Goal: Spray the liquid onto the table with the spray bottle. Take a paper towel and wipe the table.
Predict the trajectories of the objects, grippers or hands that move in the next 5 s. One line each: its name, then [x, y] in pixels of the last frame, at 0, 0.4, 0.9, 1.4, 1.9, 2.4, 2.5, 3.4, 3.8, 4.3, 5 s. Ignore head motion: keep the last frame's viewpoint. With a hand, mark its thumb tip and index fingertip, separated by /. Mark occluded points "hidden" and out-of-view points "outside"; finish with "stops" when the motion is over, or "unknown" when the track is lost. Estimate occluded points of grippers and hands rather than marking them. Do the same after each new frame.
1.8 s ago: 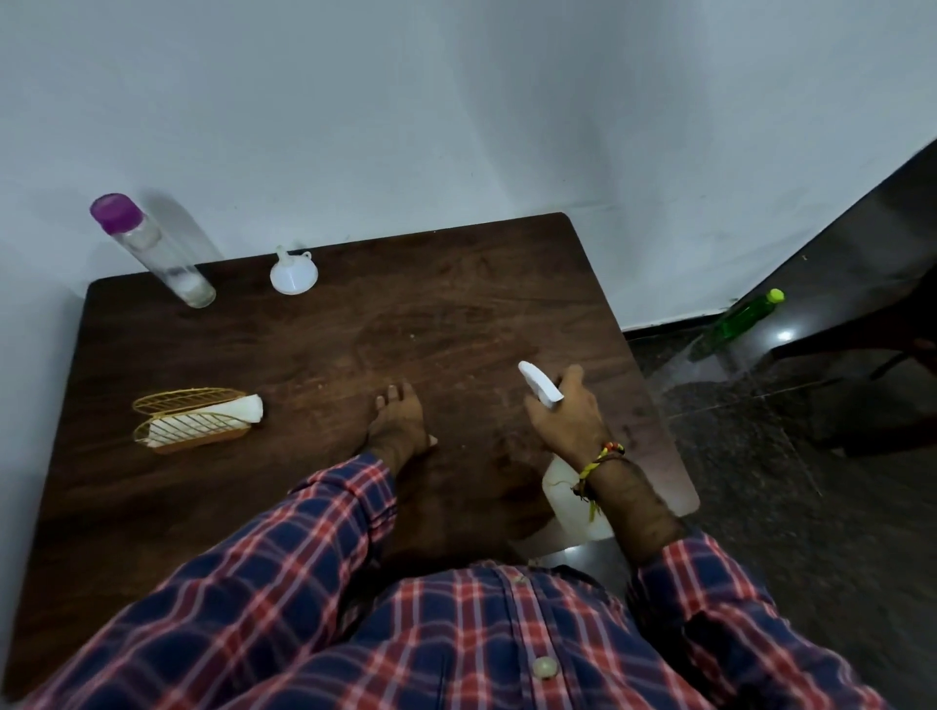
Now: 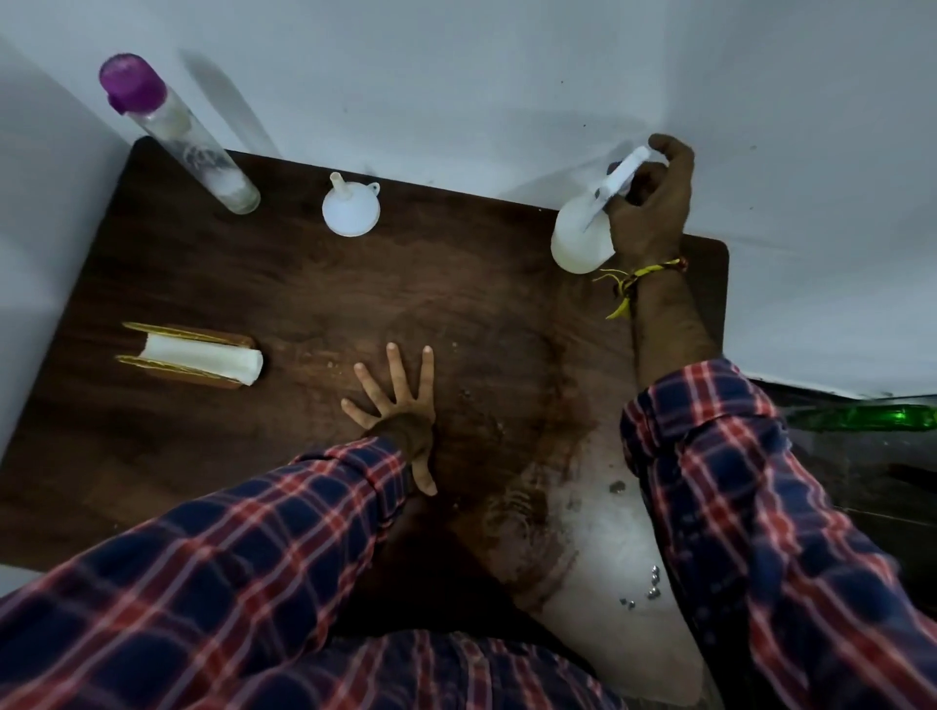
left hand: [436, 498]/[422, 351] [437, 498]/[424, 351] [436, 500]/[426, 354] [330, 463]/[317, 414] [240, 487]/[144, 401] stops
right hand: [611, 189]/[654, 147] [611, 205]/[657, 156] [569, 361]/[615, 321] [440, 461]/[450, 437] [265, 383]/[272, 377] [236, 347]/[246, 346] [239, 347]/[251, 345] [186, 344]/[189, 345] [196, 339]/[198, 329] [228, 360]/[230, 346] [252, 366]/[256, 362]

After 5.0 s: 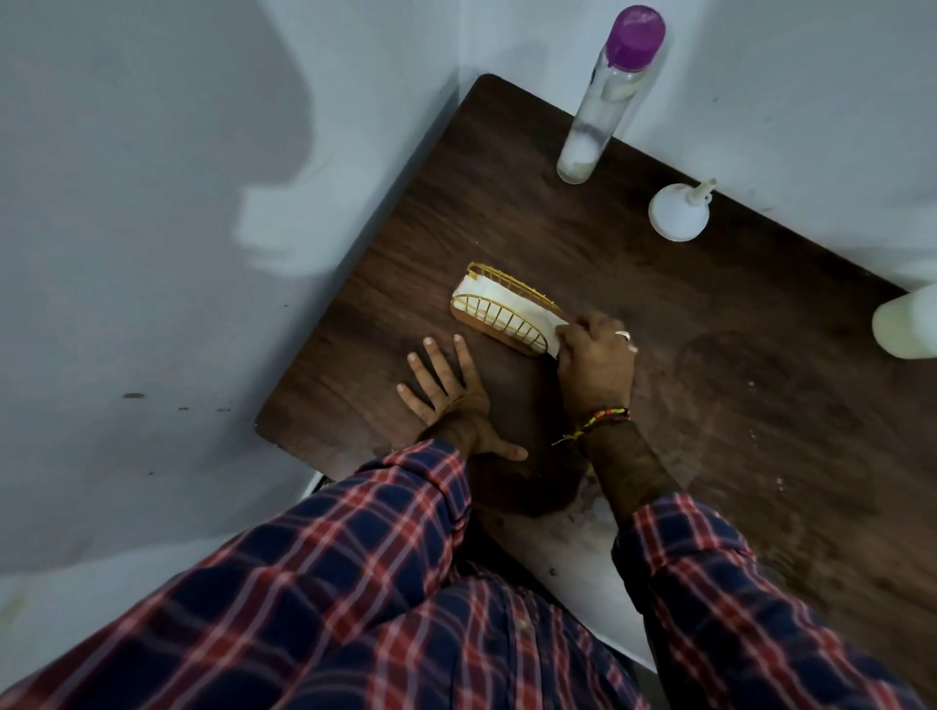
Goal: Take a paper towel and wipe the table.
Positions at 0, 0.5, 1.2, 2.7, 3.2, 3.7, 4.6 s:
folded white paper towel: hidden hidden [514, 277] [803, 426] [739, 399] [729, 425] [655, 335]
left hand: [531, 459]/[450, 339] [531, 458]/[450, 340] [533, 459]/[450, 340] [595, 446]/[594, 387] [613, 472]/[571, 380] stops
right hand: [566, 344]/[565, 340] [563, 344]/[569, 340] [528, 258]/[530, 241] [865, 409]/[868, 405] [700, 430]/[713, 411] [699, 446]/[711, 443] [614, 358]/[639, 330]

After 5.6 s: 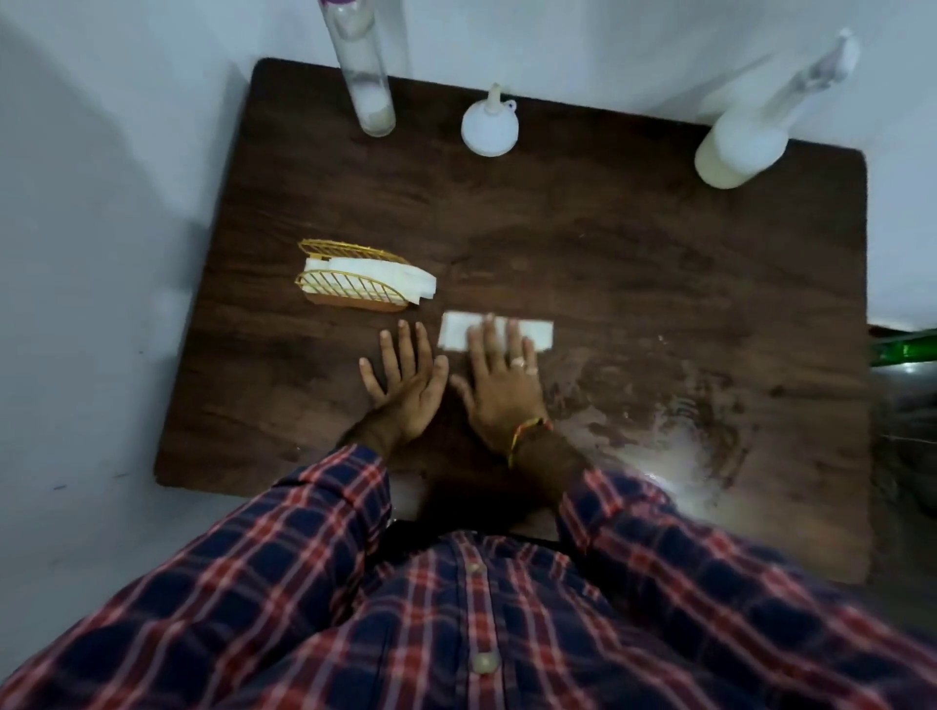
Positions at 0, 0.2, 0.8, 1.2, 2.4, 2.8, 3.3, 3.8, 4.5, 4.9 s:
folded white paper towel: [496, 332] [548, 367] [529, 407] [595, 411] [620, 335] [552, 238] [596, 329] [619, 427] [627, 456] [679, 473]
left hand: [440, 361]/[415, 327] [439, 359]/[418, 328] [476, 425]/[456, 380] [499, 420]/[477, 373] [545, 341]/[502, 310] [519, 348]/[487, 349] [539, 355]/[505, 314] [540, 353]/[507, 312] [543, 448]/[543, 399] [574, 454]/[572, 403]
right hand: [457, 377]/[481, 334] [505, 404]/[531, 369] [486, 447]/[510, 404] [546, 436]/[577, 401] [584, 372]/[597, 340] [520, 277]/[530, 241] [560, 372]/[571, 336] [575, 471]/[595, 426] [584, 492]/[604, 460] [665, 488]/[698, 469]

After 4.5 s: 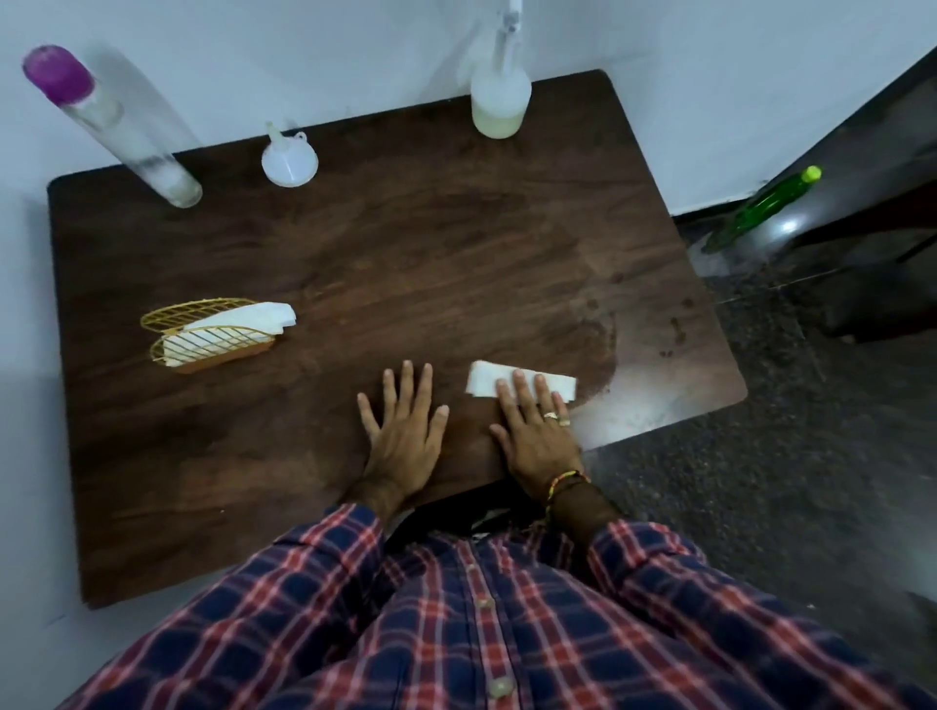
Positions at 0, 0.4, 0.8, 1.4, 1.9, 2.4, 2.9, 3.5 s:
folded white paper towel: [521, 384] [566, 377] [559, 375] [569, 377] [589, 360] [794, 275] [762, 227] [649, 206]
left hand: [440, 406]/[424, 366] [465, 398]/[448, 357] [478, 381]/[460, 340] [504, 357]/[492, 308] [518, 360]/[511, 323] [658, 278]/[641, 243] [679, 230]/[641, 203] [667, 230]/[635, 203]
right hand: [496, 429]/[508, 397] [558, 393]/[582, 367] [590, 381]/[597, 380] [606, 385]/[613, 388] [615, 351]/[621, 354] [826, 264]/[823, 261] [768, 221]/[770, 220] [660, 201]/[659, 207]

